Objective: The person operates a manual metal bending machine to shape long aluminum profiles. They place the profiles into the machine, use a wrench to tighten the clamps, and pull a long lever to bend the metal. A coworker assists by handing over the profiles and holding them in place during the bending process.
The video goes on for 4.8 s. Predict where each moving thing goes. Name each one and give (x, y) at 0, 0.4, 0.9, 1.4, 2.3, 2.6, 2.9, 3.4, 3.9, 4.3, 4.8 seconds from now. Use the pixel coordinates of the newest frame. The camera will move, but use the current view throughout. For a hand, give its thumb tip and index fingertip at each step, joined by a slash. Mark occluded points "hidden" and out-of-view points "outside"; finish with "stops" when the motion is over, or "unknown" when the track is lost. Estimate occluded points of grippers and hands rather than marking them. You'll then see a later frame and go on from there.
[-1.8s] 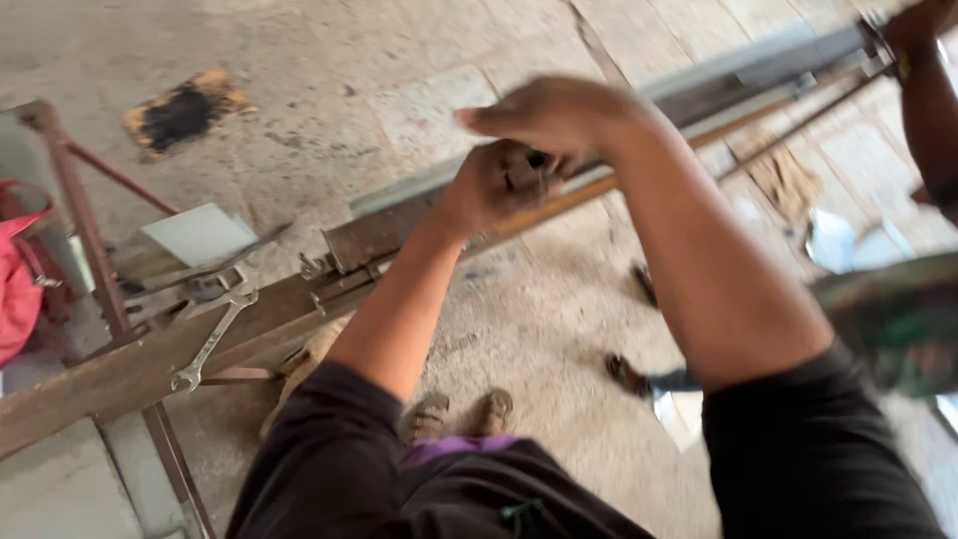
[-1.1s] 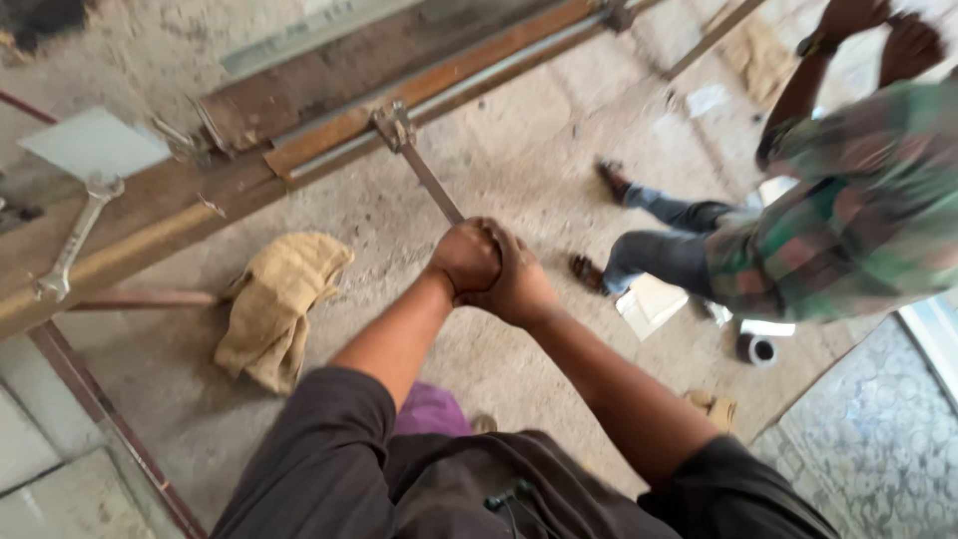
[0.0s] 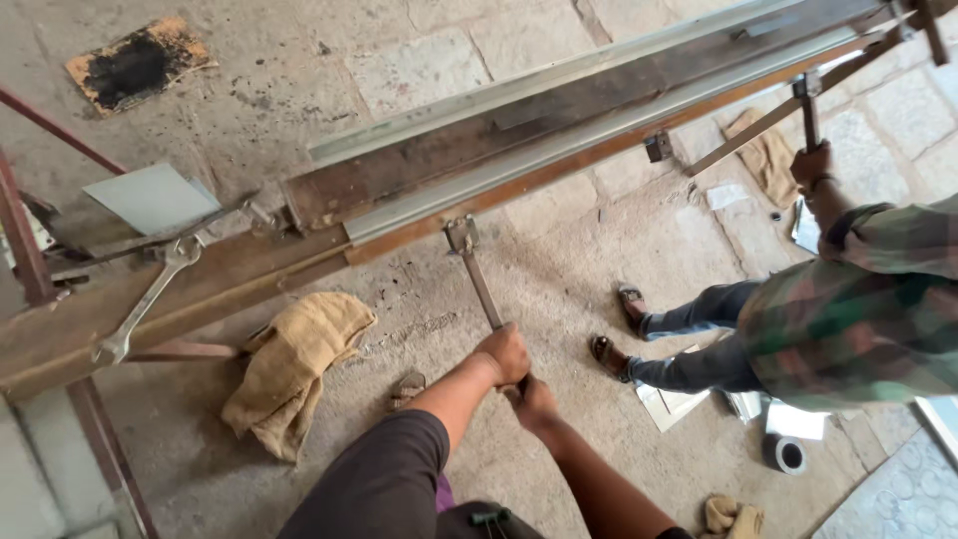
orange bending bar with two lever handles: (656, 138) (665, 103) (742, 46) (684, 67) (695, 111) (686, 123) (699, 111) (670, 99) (659, 110) (447, 182) (415, 196)
left hand: (518, 367)/(510, 362) (527, 326)/(521, 321) (585, 313)/(581, 310) (576, 272)/(573, 268) (597, 296)/(586, 293) (562, 325)/(557, 322) (572, 315)/(570, 313) (580, 305)/(577, 301) (581, 301)/(575, 301) (265, 501)/(278, 490) (256, 460)/(262, 454)
right hand: (497, 382)/(508, 374) (505, 351)/(520, 345) (579, 320)/(588, 319) (570, 290)/(572, 284) (577, 314)/(582, 311) (553, 350)/(556, 346) (570, 328)/(573, 325) (560, 327)/(568, 319) (569, 323)/(576, 323) outside/(277, 528) (373, 497)/(369, 469)

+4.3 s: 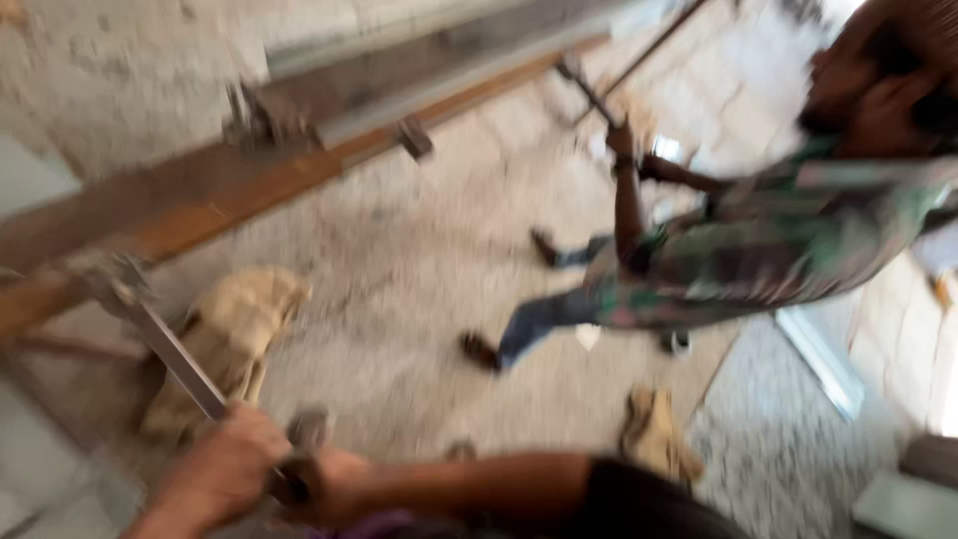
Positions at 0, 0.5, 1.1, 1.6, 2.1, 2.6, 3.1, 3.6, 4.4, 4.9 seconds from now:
orange bending bar with two lever handles: (410, 132) (376, 156) (352, 161) (371, 187) (329, 223) (212, 321) (62, 366) outside outside outside
left hand: (286, 457)/(294, 447) (255, 442)/(258, 437) (231, 446)/(234, 425) (369, 251)/(352, 249) (337, 237)/(347, 245) (210, 328)/(226, 335) (83, 376)/(102, 380) outside outside outside
right hand: (286, 507)/(296, 490) (383, 447)/(372, 426) (552, 401)/(545, 389) (554, 297)/(557, 280) (563, 237)/(570, 233) (526, 308)/(527, 301) (447, 338)/(453, 337) outside outside outside

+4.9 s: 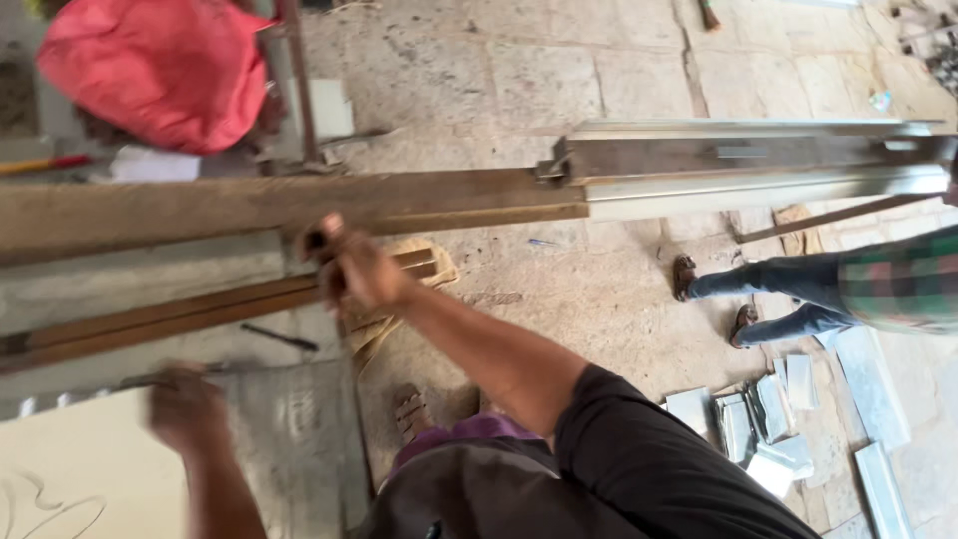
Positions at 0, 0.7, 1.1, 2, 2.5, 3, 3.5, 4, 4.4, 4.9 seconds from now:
silver open-ended wrench: hidden hidden hidden (413, 158) (460, 220) (464, 228) (493, 236) (530, 253) (517, 258) (476, 222)
orange bending bar with two lever handles: (37, 346) (141, 379) stops
steel clamp nut: (549, 171) (549, 171) (549, 171) (549, 171) (549, 171) (549, 171) (557, 213) (566, 215) (578, 215) (543, 213)
left hand: (196, 365)/(183, 376) (469, 243)/(460, 248) (341, 195)/(329, 191) (423, 162)/(355, 126) (452, 216)/(425, 211) (452, 221)/(441, 217) (428, 259)/(470, 245) (480, 289)/(503, 292) (441, 279)/(477, 289) (409, 190)/(433, 215)
right hand: (340, 217)/(313, 258) (613, 223)/(602, 217) (603, 183)/(610, 168) (612, 192)/(615, 177) (615, 207)/(620, 182) stops

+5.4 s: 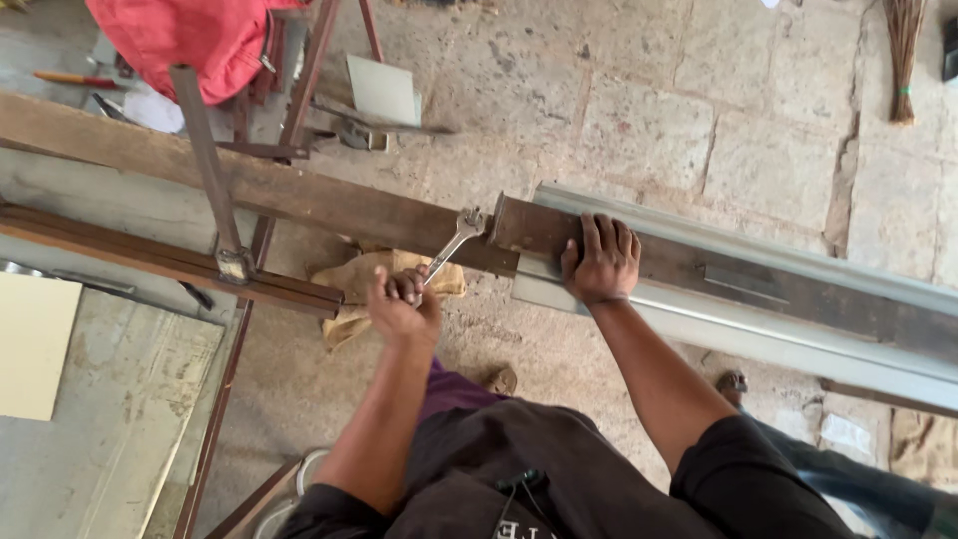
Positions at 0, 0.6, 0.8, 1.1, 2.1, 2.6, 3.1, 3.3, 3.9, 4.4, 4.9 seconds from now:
silver open-ended wrench: (445, 252) (409, 205) (437, 251) (428, 277) (365, 215) (380, 223) (435, 188) (456, 178) (424, 229) (478, 163) (351, 206)
steel clamp nut: (472, 220) (472, 219) (471, 222) (469, 214) (462, 207) (461, 213) (467, 216) (470, 217) (436, 192) (459, 212) (458, 224)
left hand: (368, 263)/(380, 290) (353, 143)/(362, 178) (363, 247)/(379, 270) (395, 261)/(406, 285) (442, 254)/(439, 227) (411, 240)/(417, 238) (427, 171)/(426, 169) (459, 152)/(462, 152) (439, 275)/(447, 264) (513, 132)/(514, 127) (324, 177)/(325, 183)
right hand: (573, 239)/(585, 211) (573, 240)/(585, 213) (573, 240)/(586, 212) (572, 239)/(583, 212) (480, 234)/(481, 213) (481, 237)/(494, 222) (513, 222)/(516, 211) (516, 221)/(518, 211) (511, 221)/(510, 212) (590, 222)/(591, 219) (458, 236)/(475, 210)

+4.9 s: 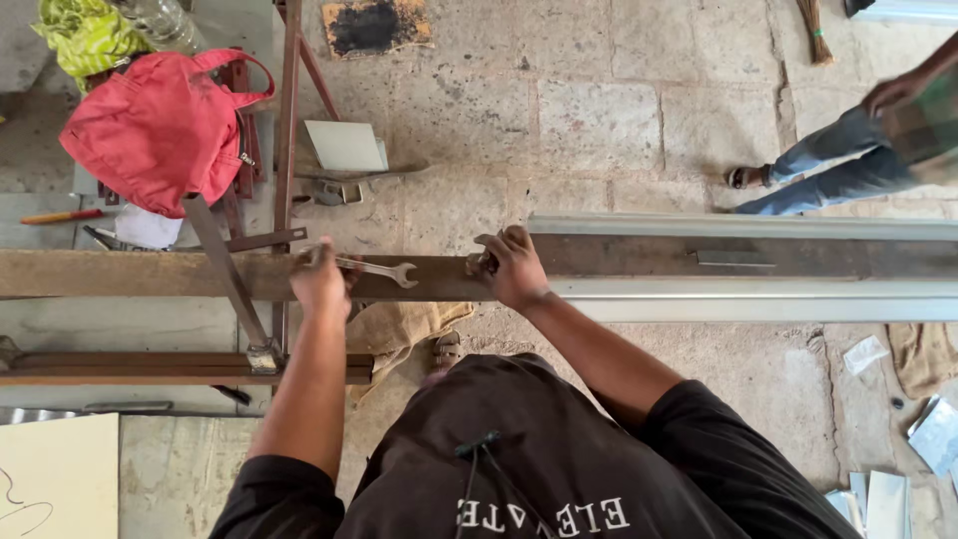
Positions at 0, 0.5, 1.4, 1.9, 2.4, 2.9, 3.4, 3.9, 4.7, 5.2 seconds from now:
steel clamp nut: (479, 265) (479, 252) (474, 244) (480, 254) (486, 247) (482, 243) (486, 241) (488, 242) (491, 243) (483, 244)
left hand: (324, 243)/(325, 248) (357, 262)/(322, 288) (469, 253)/(460, 233) (479, 228)/(485, 236) (494, 269)/(475, 235) (504, 279)/(501, 221) (511, 276)/(517, 216) (497, 243)/(487, 233) (467, 228)/(467, 192) (460, 218)/(468, 224)
right hand: (470, 270)/(481, 242) (480, 266)/(489, 229) (522, 252)/(522, 207) (531, 239)/(532, 208) (531, 233)/(530, 206) (530, 231)/(530, 209) (532, 233)/(530, 210) (515, 251)/(517, 212) (511, 254)/(531, 189) (531, 211)/(561, 194)

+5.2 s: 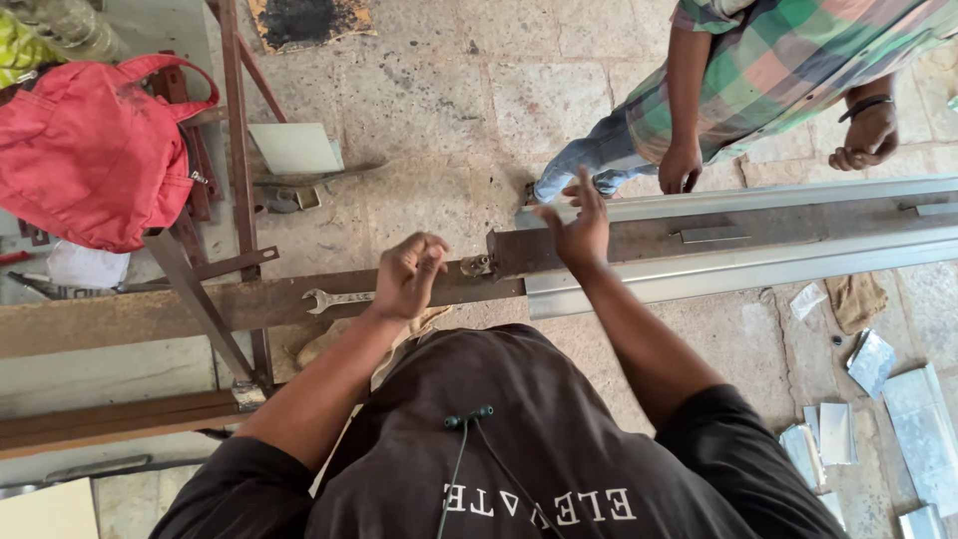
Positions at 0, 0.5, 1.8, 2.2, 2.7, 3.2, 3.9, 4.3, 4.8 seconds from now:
dark steel clamping beam: (728, 231) (728, 231) (728, 231) (722, 239) (767, 229) (773, 229) (771, 235) stops
steel clamp nut: (476, 266) (477, 268) hidden hidden hidden hidden (546, 265) stops
left hand: (451, 245)/(457, 246) (452, 268)/(458, 238) (647, 262)/(649, 263) (607, 247)/(617, 249) (633, 237)/(634, 238) (626, 246)/(637, 240) (626, 245)/(628, 232) (621, 251)/(618, 236) (621, 253)/(621, 238)
right hand: (518, 224)/(546, 203) (512, 249)/(519, 215) (851, 255)/(859, 249) (922, 248)/(878, 254) outside/(920, 246) outside/(922, 219) outside/(925, 228) stops

